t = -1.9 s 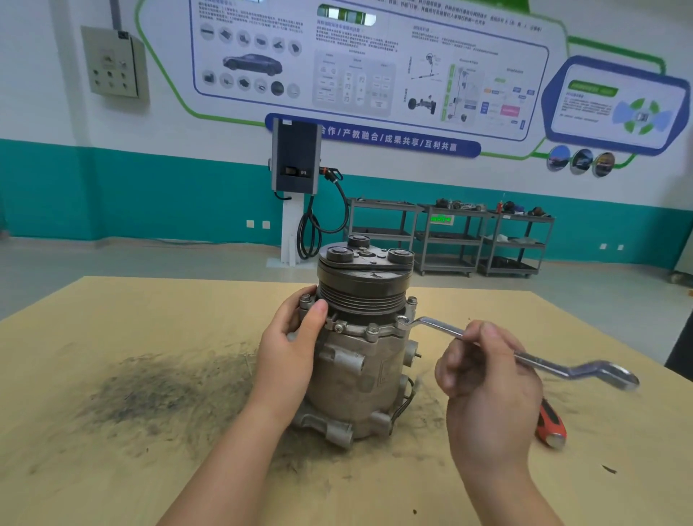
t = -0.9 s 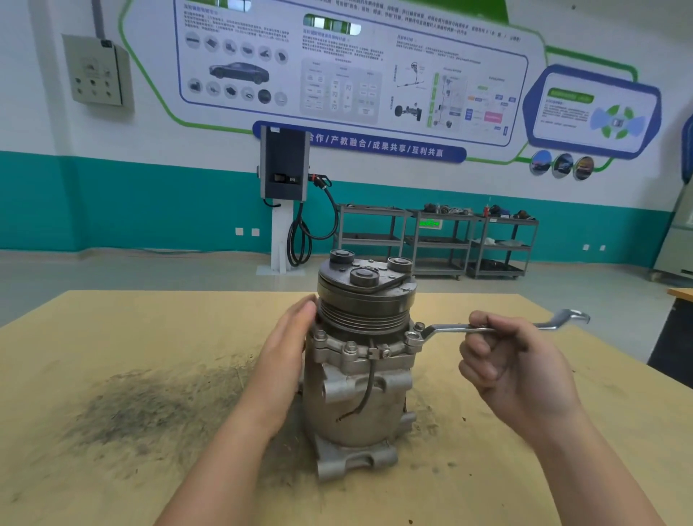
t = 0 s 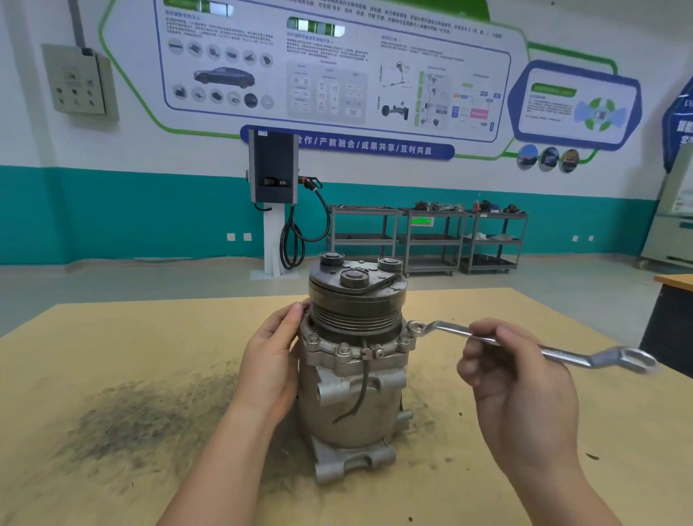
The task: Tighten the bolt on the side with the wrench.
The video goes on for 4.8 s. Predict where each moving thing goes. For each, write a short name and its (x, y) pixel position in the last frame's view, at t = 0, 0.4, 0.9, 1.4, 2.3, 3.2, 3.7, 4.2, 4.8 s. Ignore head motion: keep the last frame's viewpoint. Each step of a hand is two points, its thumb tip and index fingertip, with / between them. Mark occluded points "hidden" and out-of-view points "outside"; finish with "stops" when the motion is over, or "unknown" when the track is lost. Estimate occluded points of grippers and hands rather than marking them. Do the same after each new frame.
metal AC compressor: (355, 365) (355, 369) (353, 370) (353, 368) (352, 370) (343, 366) stops
silver offset ring wrench: (528, 348) (495, 326) (518, 337) (492, 340) (513, 364) (511, 336) (473, 307) (472, 388) (515, 325)
left hand: (303, 310)/(315, 306) (292, 311)/(304, 305) (292, 312)/(307, 311) (293, 308)/(299, 295) (293, 312)/(311, 314) (276, 311)/(275, 296) (287, 317)/(312, 299) (287, 324)/(309, 299) (293, 322)/(291, 326)
right hand: (490, 330)/(471, 336) (473, 319)/(463, 321) (496, 310)/(461, 326) (475, 321)/(466, 332) (483, 323)/(457, 342) (477, 317)/(463, 335) (451, 296)/(443, 309) (425, 341)/(407, 360) (490, 291)/(460, 320)

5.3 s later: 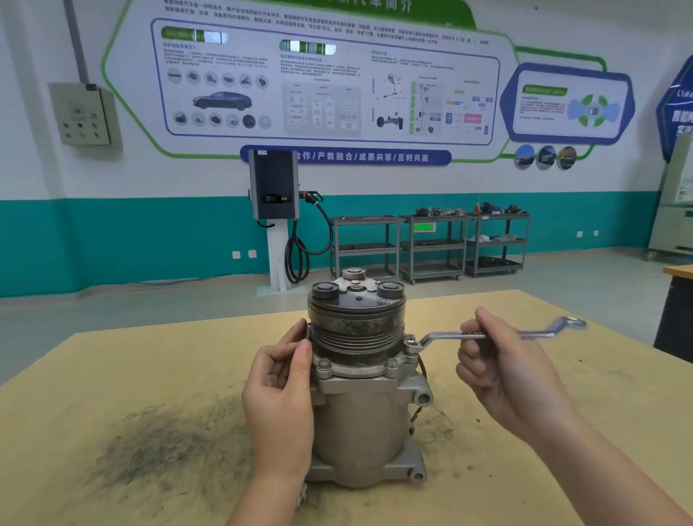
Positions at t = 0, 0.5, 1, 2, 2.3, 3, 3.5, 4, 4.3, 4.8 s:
metal AC compressor: (358, 379) (358, 379) (361, 381) (362, 384) (364, 385) (362, 360) (348, 327) (341, 330) stops
silver offset ring wrench: (498, 335) (534, 361) (515, 334) (522, 374) (506, 399) (493, 316) (435, 288) (423, 282) (428, 287) (426, 281)
left hand: (303, 345)/(307, 351) (298, 348)/(307, 356) (321, 337)/(289, 319) (364, 396)/(307, 325) (354, 397)/(310, 331) (390, 345)/(312, 307) (374, 307)/(289, 281) (313, 304)/(301, 287) (321, 310)/(303, 300) (320, 310)/(302, 301)
right hand: (474, 310)/(461, 328) (493, 307)/(458, 327) (483, 308)/(465, 336) (473, 335)/(458, 354) (451, 362)/(443, 370) (458, 296)/(445, 299) (417, 279)/(418, 287) (410, 277)/(416, 272) (418, 278)/(423, 277) (413, 274)/(415, 274)

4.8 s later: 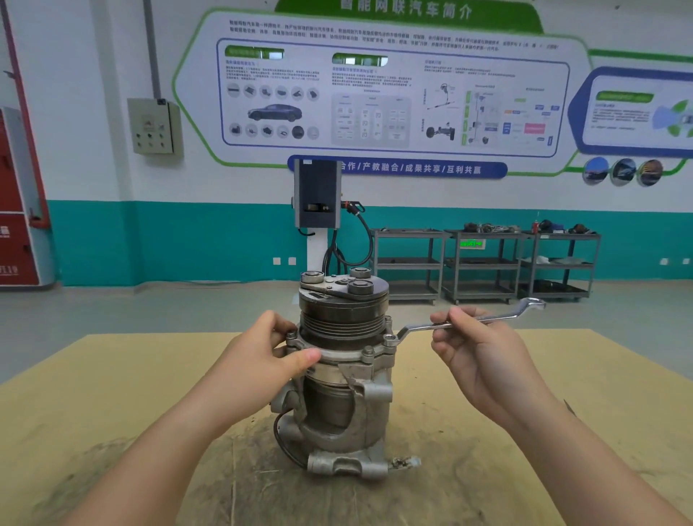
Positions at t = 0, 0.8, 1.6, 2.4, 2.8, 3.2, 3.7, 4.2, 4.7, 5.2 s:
metal AC compressor: (342, 374) (346, 375) (343, 376) (346, 381) (345, 384) (346, 384) (346, 385) (346, 383) (344, 383) (345, 390)
silver offset ring wrench: (466, 321) (481, 325) (457, 323) (442, 337) (465, 349) (444, 337) (440, 331) (496, 346) (448, 346) (462, 343)
left hand: (319, 347)/(299, 332) (316, 344)/(300, 330) (355, 359)/(294, 300) (353, 372)/(310, 313) (359, 379)/(291, 306) (358, 377)/(292, 305) (361, 376)/(295, 306) (358, 376)/(294, 309) (367, 380)/(292, 315) (358, 390)/(318, 299)
right hand: (449, 309)/(451, 309) (460, 309)/(468, 302) (441, 313)/(446, 309) (434, 329)/(442, 328) (452, 333)/(448, 340) (432, 328)/(433, 330) (430, 319)/(428, 315) (478, 330)/(487, 323) (436, 336)/(441, 330) (456, 339)/(463, 329)

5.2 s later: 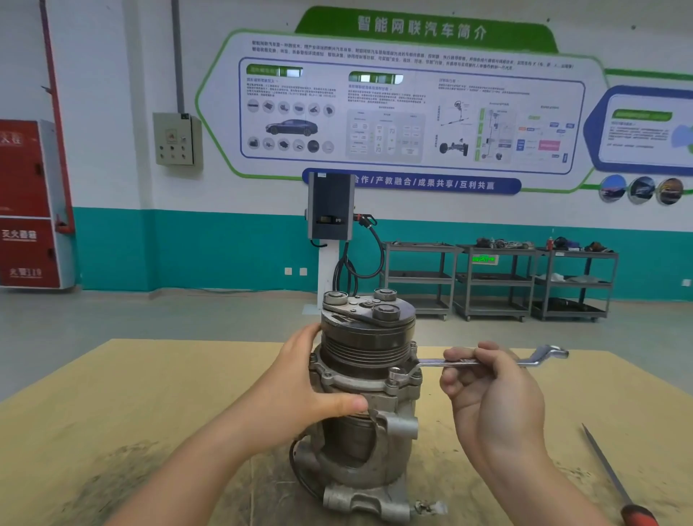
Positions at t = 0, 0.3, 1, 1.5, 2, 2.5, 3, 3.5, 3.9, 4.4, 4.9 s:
metal AC compressor: (364, 403) (365, 403) (366, 401) (363, 401) (364, 402) (365, 402) (364, 404) (365, 404) (365, 403) (383, 405) (375, 411)
silver offset ring wrench: (480, 362) (490, 376) (495, 359) (502, 387) (510, 356) (461, 363) (469, 355) (489, 374) (506, 406) (552, 344) (462, 375)
left hand: (378, 405)/(338, 313) (372, 406)/(344, 331) (367, 408)/(344, 335) (367, 405)/(332, 327) (360, 404)/(332, 330) (364, 403)/(333, 329) (365, 404)/(333, 331) (365, 404)/(333, 331) (369, 406)/(330, 326) (409, 403)/(336, 342) (381, 434)/(346, 332)
right hand: (474, 357)/(480, 348) (479, 359)/(488, 356) (487, 344)/(493, 332) (479, 357)/(465, 364) (502, 336)/(493, 336) (455, 353)/(455, 351) (462, 342)/(460, 343) (480, 355)/(478, 357) (476, 375)/(469, 367) (529, 325)/(528, 324) (455, 358)/(453, 354)

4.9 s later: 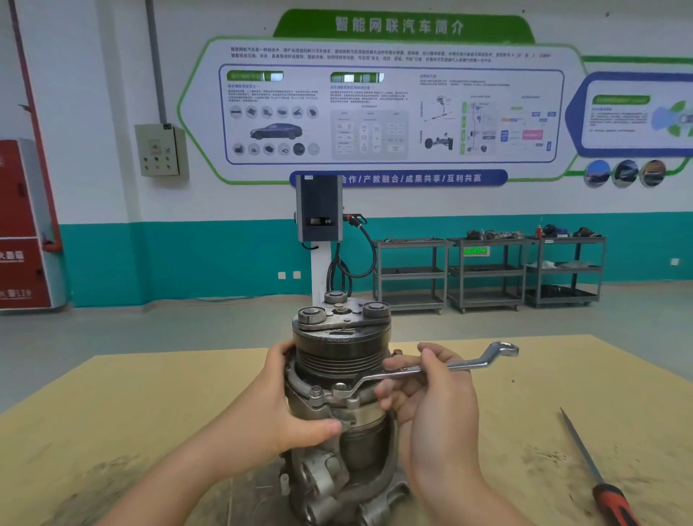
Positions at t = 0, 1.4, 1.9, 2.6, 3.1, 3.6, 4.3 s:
silver offset ring wrench: (427, 369) (466, 356) (482, 351) (505, 400) (451, 439) (482, 336) (464, 347)
left hand: (345, 432)/(315, 333) (367, 411)/(320, 349) (362, 430)/(306, 333) (361, 428)/(302, 341) (361, 426)/(303, 341) (385, 411)/(305, 399) (360, 422)/(330, 335)
right hand: (420, 352)/(416, 349) (458, 346)/(459, 335) (472, 342)/(473, 331) (462, 364)/(484, 362) (406, 389)/(404, 388) (476, 324)/(467, 312) (456, 339)/(452, 334)

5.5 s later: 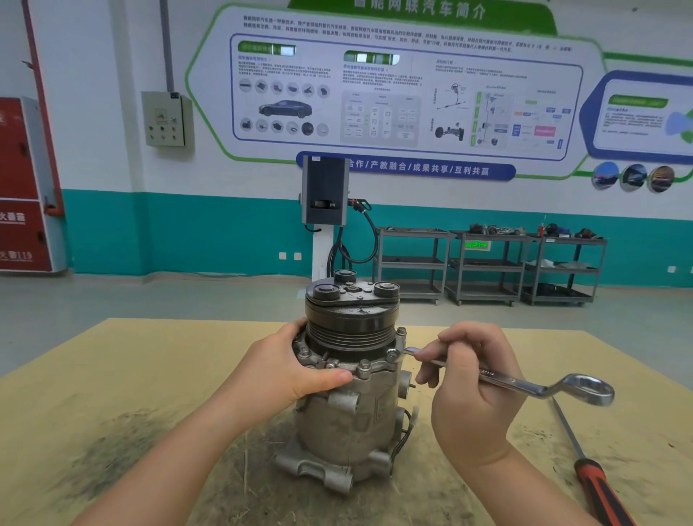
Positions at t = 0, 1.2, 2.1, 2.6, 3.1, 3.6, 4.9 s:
metal AC compressor: (349, 377) (356, 387) (356, 386) (355, 385) (340, 383) (328, 382) (349, 377)
silver offset ring wrench: (493, 376) (465, 342) (494, 353) (512, 384) (484, 348) (447, 344) (495, 358)
left hand: (351, 376)/(328, 315) (374, 382)/(343, 296) (366, 385)/(316, 296) (364, 380)/(316, 315) (364, 370)/(291, 351) (340, 387)/(322, 310) (373, 364)/(310, 316)
right hand: (457, 336)/(443, 335) (443, 333)/(438, 325) (463, 343)/(463, 330) (462, 347)/(446, 344) (451, 338)/(445, 330) (423, 336)/(418, 329) (448, 345)/(458, 333)

